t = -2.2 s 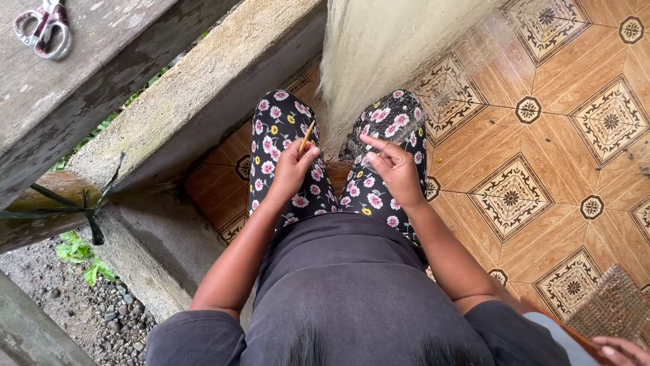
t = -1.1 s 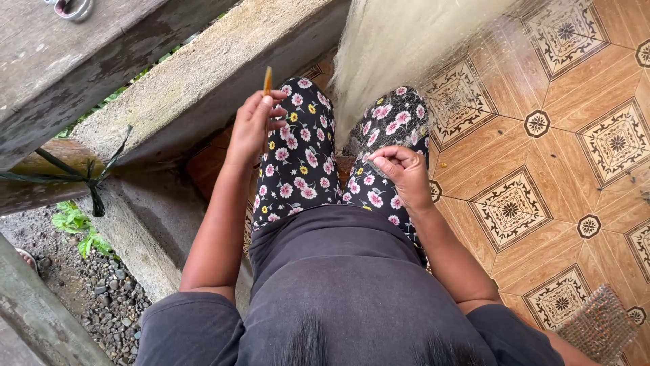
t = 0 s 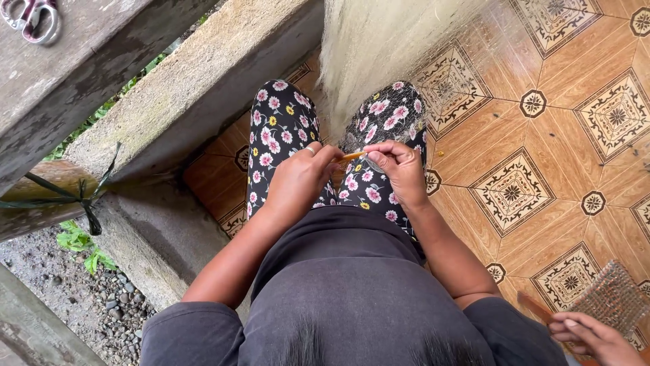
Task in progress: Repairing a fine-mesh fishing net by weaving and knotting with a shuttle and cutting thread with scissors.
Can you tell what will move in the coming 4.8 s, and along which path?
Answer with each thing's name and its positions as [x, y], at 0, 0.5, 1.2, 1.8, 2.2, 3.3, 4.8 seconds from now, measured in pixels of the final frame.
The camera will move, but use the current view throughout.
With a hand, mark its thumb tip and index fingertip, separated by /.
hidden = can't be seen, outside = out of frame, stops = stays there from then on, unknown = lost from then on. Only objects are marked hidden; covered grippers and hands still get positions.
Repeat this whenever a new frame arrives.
orange netting shuttle: [348, 157] [349, 155] [354, 155] [370, 167] [382, 184] [370, 180] [306, 156]
left hand: [336, 167]/[337, 158] [335, 163]/[336, 158] [347, 157]/[349, 145] [386, 185]/[391, 185] [393, 211]/[401, 209] [366, 184]/[370, 176] [329, 171]/[323, 146]
right hand: [363, 154]/[362, 150] [362, 158]/[361, 154] [360, 162]/[360, 160] [359, 154]/[356, 152] [356, 150]/[349, 146] [354, 143]/[351, 141] [350, 126]/[347, 126]

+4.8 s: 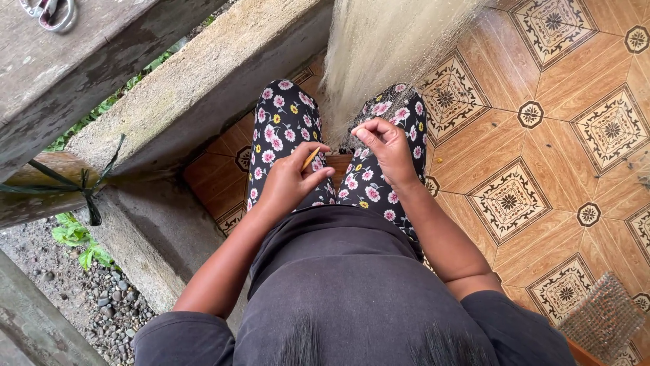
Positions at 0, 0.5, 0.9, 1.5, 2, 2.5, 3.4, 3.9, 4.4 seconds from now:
orange netting shuttle: [310, 160] [324, 153] [326, 157] [315, 160] [328, 161] [326, 165] [326, 158] [321, 158] [326, 167]
left hand: [332, 174]/[326, 150] [343, 158]/[339, 156] [340, 162]/[336, 163] [335, 163]/[335, 163] [330, 172]/[348, 133] [336, 169]/[351, 145] [352, 164]/[348, 159] [343, 161]/[338, 157] [340, 160]/[350, 146]
right hand: [354, 131]/[351, 131] [343, 141]/[340, 141] [344, 141]/[340, 141] [349, 144]/[345, 144] [359, 146]/[354, 145] [356, 148]/[353, 148] [353, 147]/[349, 147] [352, 150]/[349, 150] [354, 152]/[350, 153]

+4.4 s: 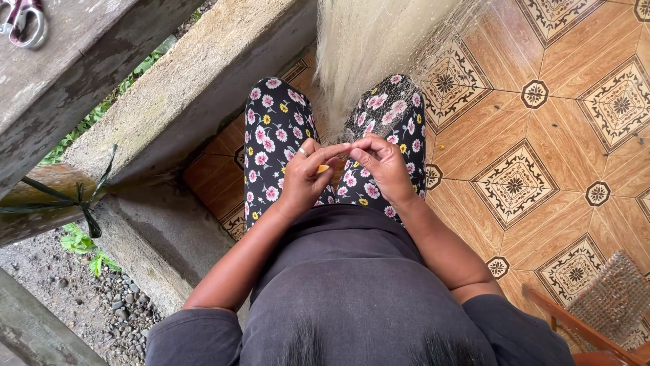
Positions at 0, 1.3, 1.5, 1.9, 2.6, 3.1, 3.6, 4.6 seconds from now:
left hand: [337, 160]/[346, 146] [335, 163]/[351, 151] [335, 163]/[350, 150] [337, 168]/[351, 147] [332, 153]/[360, 138] [330, 152]/[359, 137] [342, 158]/[339, 148] [338, 155]/[335, 149]
right hand: [350, 151]/[347, 152] [345, 159]/[342, 158] [347, 156]/[345, 159] [353, 153]/[349, 155] [371, 141]/[356, 142] [361, 146]/[354, 146] [357, 145]/[348, 145] [349, 147]/[342, 145]

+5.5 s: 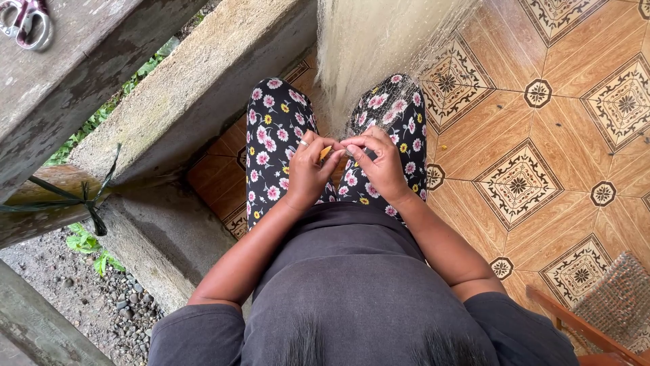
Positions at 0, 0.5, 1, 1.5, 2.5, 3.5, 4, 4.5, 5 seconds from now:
orange netting shuttle: [324, 154] [318, 151] [322, 159] [319, 162] [320, 166] [317, 165] [315, 166] [317, 164] [315, 169]
left hand: [344, 153]/[338, 149] [341, 150]/[336, 148] [340, 152]/[335, 150] [336, 153]/[335, 147] [341, 161]/[339, 158] [336, 154]/[333, 150] [328, 159]/[334, 155] [337, 161]/[339, 150] [340, 165]/[337, 158]

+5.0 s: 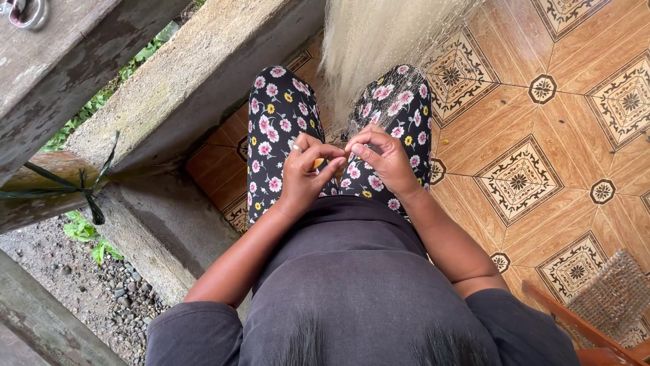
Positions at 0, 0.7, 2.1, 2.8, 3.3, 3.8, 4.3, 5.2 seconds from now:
orange netting shuttle: [318, 163] [322, 134] [315, 158] [318, 153] [322, 156] [331, 159] [337, 153] [339, 158]
left hand: [344, 159]/[341, 152] [348, 138]/[344, 134] [344, 161]/[343, 152] [340, 153]/[336, 152] [343, 158]/[339, 156] [348, 154]/[345, 153] [354, 148]/[350, 148] [358, 152]/[354, 151]
right hand: [352, 146]/[346, 148] [353, 153]/[350, 156] [353, 154]/[347, 154] [349, 154]/[344, 153] [349, 154]/[343, 149] [354, 149]/[347, 141] [362, 144]/[361, 139] [359, 150]/[360, 148]

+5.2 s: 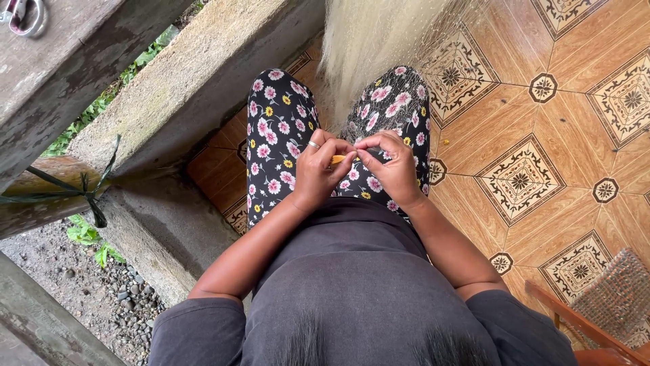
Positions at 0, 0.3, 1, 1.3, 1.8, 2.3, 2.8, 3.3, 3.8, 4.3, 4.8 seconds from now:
orange netting shuttle: [336, 159] [331, 154] [334, 154] [334, 155] [341, 161] [344, 173] [345, 177] [347, 175] [344, 174] [342, 177] [314, 142]
left hand: [355, 153]/[351, 152] [349, 150]/[345, 148] [351, 150]/[348, 149] [352, 150]/[348, 150] [360, 156]/[355, 155] [360, 159]/[359, 162] [360, 162]/[358, 166] [360, 158]/[357, 163] [358, 154]/[355, 160] [358, 155]/[357, 162] [328, 136]/[340, 125]

